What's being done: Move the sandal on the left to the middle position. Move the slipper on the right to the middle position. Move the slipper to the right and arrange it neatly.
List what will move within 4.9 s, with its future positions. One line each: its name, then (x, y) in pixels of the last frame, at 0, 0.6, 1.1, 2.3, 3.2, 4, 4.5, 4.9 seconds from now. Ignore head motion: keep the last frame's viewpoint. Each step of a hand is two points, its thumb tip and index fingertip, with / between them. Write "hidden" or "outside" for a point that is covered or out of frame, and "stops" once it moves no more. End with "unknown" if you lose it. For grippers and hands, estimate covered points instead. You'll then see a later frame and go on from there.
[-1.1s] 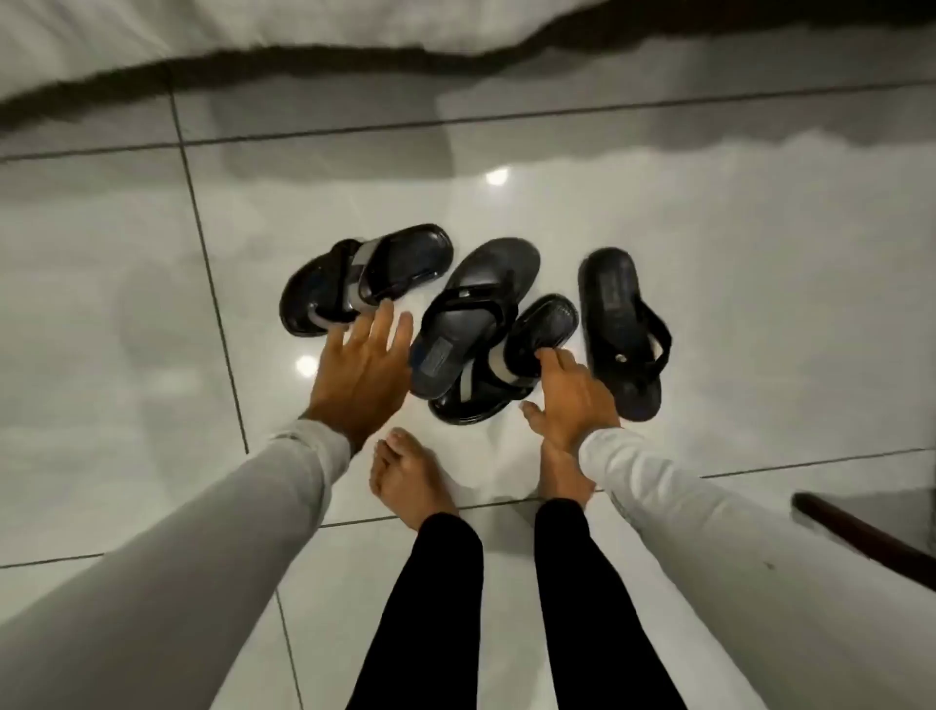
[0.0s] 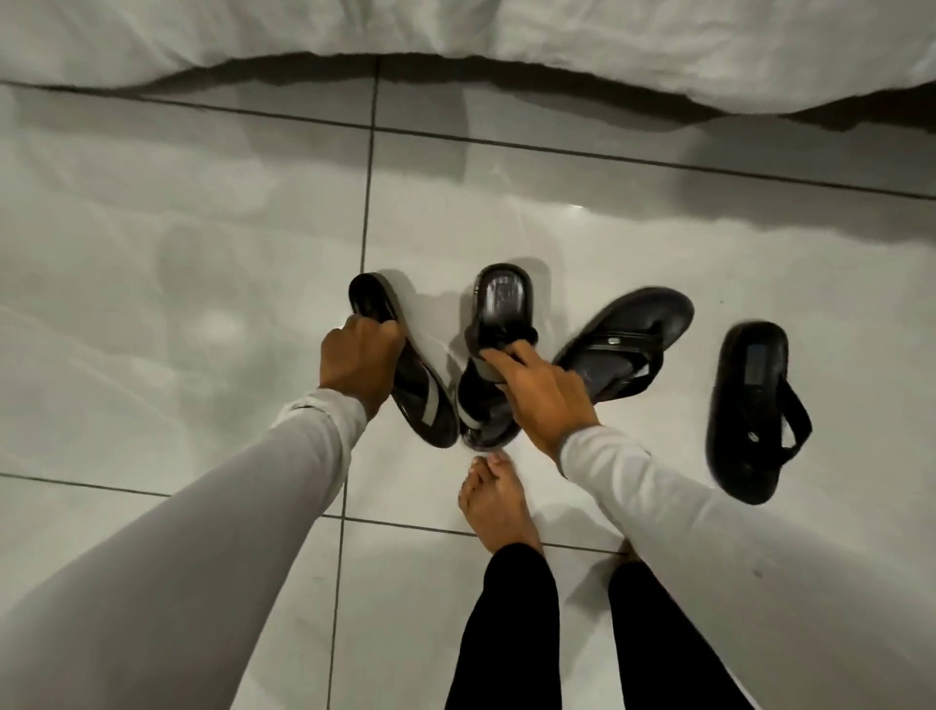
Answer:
black sandal with grey straps: (496, 356) (462, 342) stops
black flip-flop slipper: (617, 348) (617, 348) (646, 352) (699, 367) (707, 395) (690, 394) (878, 334) outside
black flip-flop slipper: (753, 411) (753, 411) (758, 410) (815, 430) (725, 392) (616, 322) (779, 309) (845, 308)
left hand: (388, 353)/(384, 350) (434, 388)/(433, 368) (645, 378)/(653, 331) (652, 398)/(681, 364) (529, 368)/(541, 358) (607, 363)/(615, 360) (830, 358)/(829, 333) (900, 358)/(896, 334)
right hand: (514, 387)/(488, 345) (662, 453)/(662, 405) (777, 468)/(796, 436) (887, 478)/(864, 438) (786, 380)/(796, 366) (702, 432)/(695, 413) (907, 372)/(895, 353) outside

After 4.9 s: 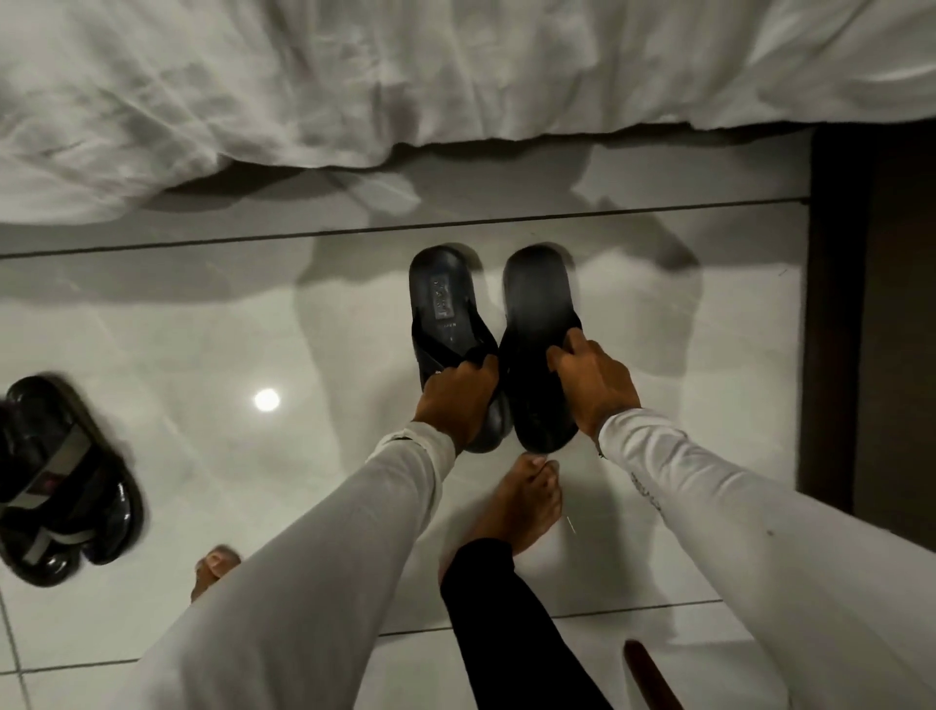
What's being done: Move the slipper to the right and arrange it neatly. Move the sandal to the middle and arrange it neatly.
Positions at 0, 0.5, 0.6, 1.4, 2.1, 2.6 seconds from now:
black sandal with grey straps: (23, 505) (23, 505) (23, 505) (23, 505) (29, 442) (7, 404)
black sandal with grey straps: (75, 467) (75, 467) (75, 467) (75, 467) (95, 430) (70, 388)
left hand: (488, 396)/(487, 369) (484, 392)/(485, 369) (494, 392)/(496, 374) (44, 562)/(26, 494) outside outside
right hand: (574, 380)/(560, 365) (575, 380)/(572, 357) (575, 376)/(573, 358) (155, 503)/(156, 426) (76, 451)/(70, 428) (57, 429)/(29, 378)

